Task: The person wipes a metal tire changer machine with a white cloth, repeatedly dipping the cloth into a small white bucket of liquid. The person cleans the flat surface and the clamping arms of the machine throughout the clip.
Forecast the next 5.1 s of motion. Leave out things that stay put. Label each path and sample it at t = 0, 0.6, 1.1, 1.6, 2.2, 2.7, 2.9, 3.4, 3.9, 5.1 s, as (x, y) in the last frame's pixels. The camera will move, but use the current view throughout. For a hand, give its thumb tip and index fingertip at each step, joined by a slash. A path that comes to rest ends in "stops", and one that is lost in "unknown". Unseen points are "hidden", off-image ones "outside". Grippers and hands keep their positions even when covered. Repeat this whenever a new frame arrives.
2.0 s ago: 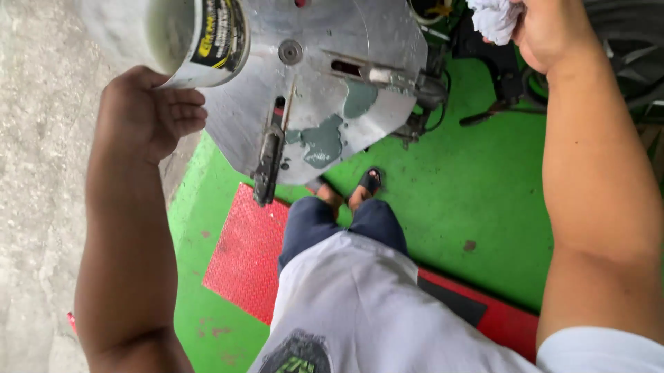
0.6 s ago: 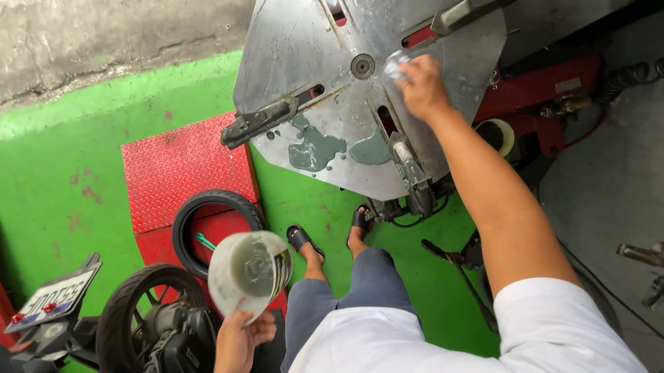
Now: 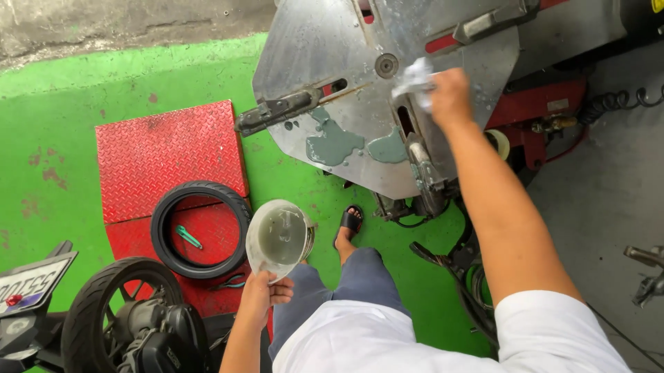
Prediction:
white cloth: (415, 82) (440, 65) (441, 72) (360, 79) (359, 81) (333, 99) (327, 102) (301, 120) (286, 163) (314, 149)
small white plastic bucket: (279, 239) (262, 242) (266, 243) (284, 199) (294, 175) (298, 164) (297, 166) (303, 163) (297, 168) (316, 170)
left hand: (272, 276)/(281, 270) (255, 276)/(266, 270) (255, 273)/(266, 263) (267, 226)/(272, 223) (265, 175)/(269, 182) (270, 155)/(274, 157) (271, 148)/(278, 160) (284, 144)/(287, 156) (281, 147)/(284, 157) (300, 162)/(301, 161)
right hand: (447, 88)/(440, 79) (443, 87)/(443, 79) (457, 82)/(458, 57) (376, 103)/(368, 81) (382, 102)/(357, 76) (348, 119)/(335, 101) (340, 117)/(329, 99) (307, 132)/(297, 118) (288, 150)/(280, 148) (323, 157)/(312, 148)

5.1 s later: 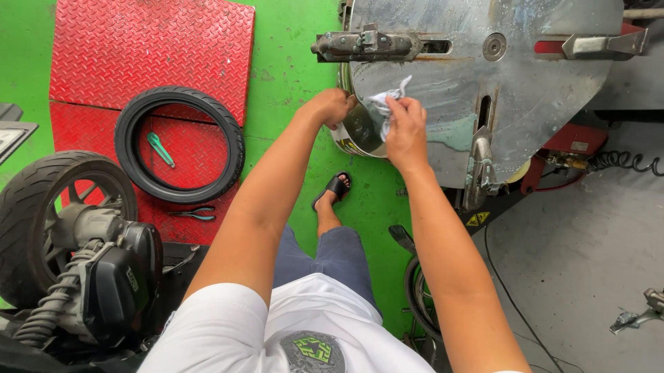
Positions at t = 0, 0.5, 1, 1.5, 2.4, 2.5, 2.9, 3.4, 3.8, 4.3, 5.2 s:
white cloth: (388, 105) (387, 102) (365, 74) (370, 102) (470, 107) (466, 112) (430, 122) (447, 132) (469, 138) (413, 144) (459, 153)
small white plastic bucket: (359, 126) (361, 121) (353, 113) (356, 120) (389, 158) (386, 156) (377, 149) (387, 154) (388, 156) (382, 156) (391, 162)
left hand: (347, 111)/(344, 111) (351, 91)/(339, 105) (345, 79)/(333, 95) (345, 90)/(333, 98) (377, 131)/(373, 130) (360, 141)/(372, 125) (349, 151)/(357, 131) (374, 126)/(364, 135) (380, 126)/(368, 135) (381, 131)/(369, 137) (385, 130)/(371, 136)
right hand: (394, 116)/(385, 103) (404, 98)/(393, 90) (387, 75)/(373, 56) (397, 101)/(371, 90) (475, 136)/(465, 111) (470, 143)/(461, 115) (427, 144)/(421, 126) (458, 144)/(446, 126) (463, 164)/(471, 141) (415, 163)/(417, 145) (452, 180)/(465, 146)

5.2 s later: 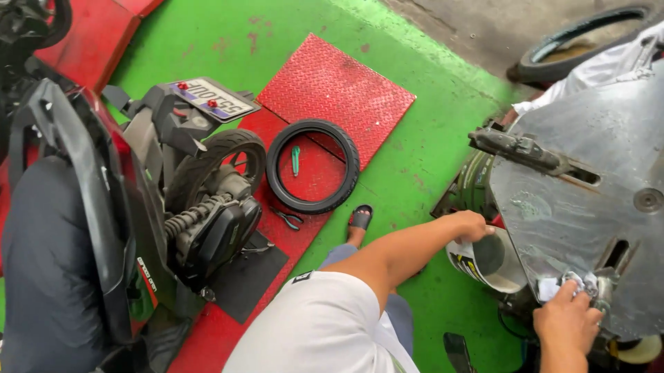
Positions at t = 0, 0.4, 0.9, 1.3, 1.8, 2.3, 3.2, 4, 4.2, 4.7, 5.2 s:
white cloth: (565, 286) (563, 297) (517, 248) (556, 282) (516, 207) (490, 200) (460, 155) (478, 136) (452, 138) (490, 196) (565, 263)
small white plastic bucket: (488, 259) (485, 258) (473, 244) (478, 239) (465, 216) (462, 200) (439, 173) (450, 176) (444, 177) (449, 186) (453, 214)
left hand: (496, 227)/(478, 229) (486, 229)/(467, 231) (480, 222)/(468, 222) (476, 208)/(465, 210) (471, 189)/(460, 193) (469, 178)/(460, 181) (443, 154)/(438, 163) (443, 154)/(436, 163) (444, 155)/(436, 162) (438, 164)/(427, 174) (443, 187)/(434, 190)
right hand: (548, 308)/(575, 283) (550, 312)/(576, 301) (509, 267)/(533, 251) (547, 299)/(558, 288) (511, 222)/(508, 218) (493, 211)/(505, 189) (464, 167)/(466, 152) (487, 148)/(486, 134) (464, 146)/(461, 129) (487, 201)/(502, 188) (561, 267)/(571, 264)

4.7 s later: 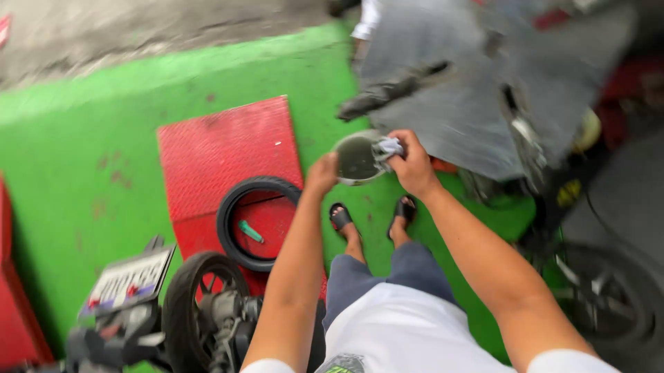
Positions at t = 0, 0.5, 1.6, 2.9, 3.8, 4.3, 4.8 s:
white cloth: (387, 150) (480, 143) (507, 181) (541, 153) (523, 126) (496, 167) (413, 137)
small white plastic bucket: (360, 159) (381, 177) (414, 184) (430, 199) (417, 212) (403, 209) (355, 192)
left hand: (335, 153)/(337, 164) (355, 169)/(353, 173) (393, 173)/(385, 177) (409, 193)/(400, 194) (390, 217)/(388, 212) (373, 215)/(371, 213) (324, 194)/(324, 194)
right hand: (389, 156)/(390, 137) (481, 148)/(484, 141) (511, 190)/(507, 175) (547, 159)/(533, 155) (528, 128)/(519, 119) (497, 176)/(496, 170) (414, 153)/(405, 145)

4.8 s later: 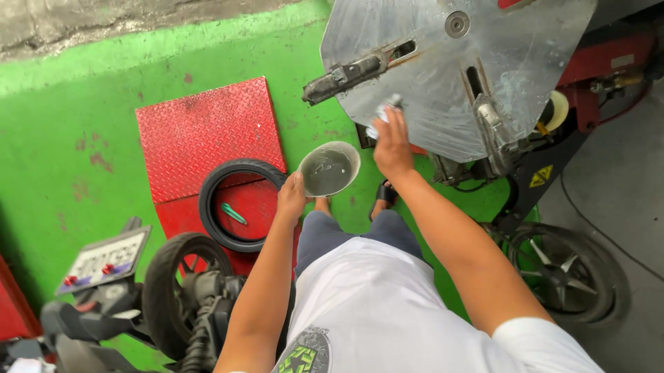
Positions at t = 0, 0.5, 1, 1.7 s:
white cloth: (384, 115) (431, 125) (388, 81) (249, 117)
small white plastic bucket: (329, 170) (274, 155) (265, 145) (254, 109)
left hand: (298, 172)/(300, 172) (242, 154)/(246, 155) (229, 146)/(238, 148) (211, 113)/(226, 117)
right hand: (385, 131)/(376, 123) (434, 144)/(425, 134) (396, 99)/(384, 91) (255, 116)/(260, 108)

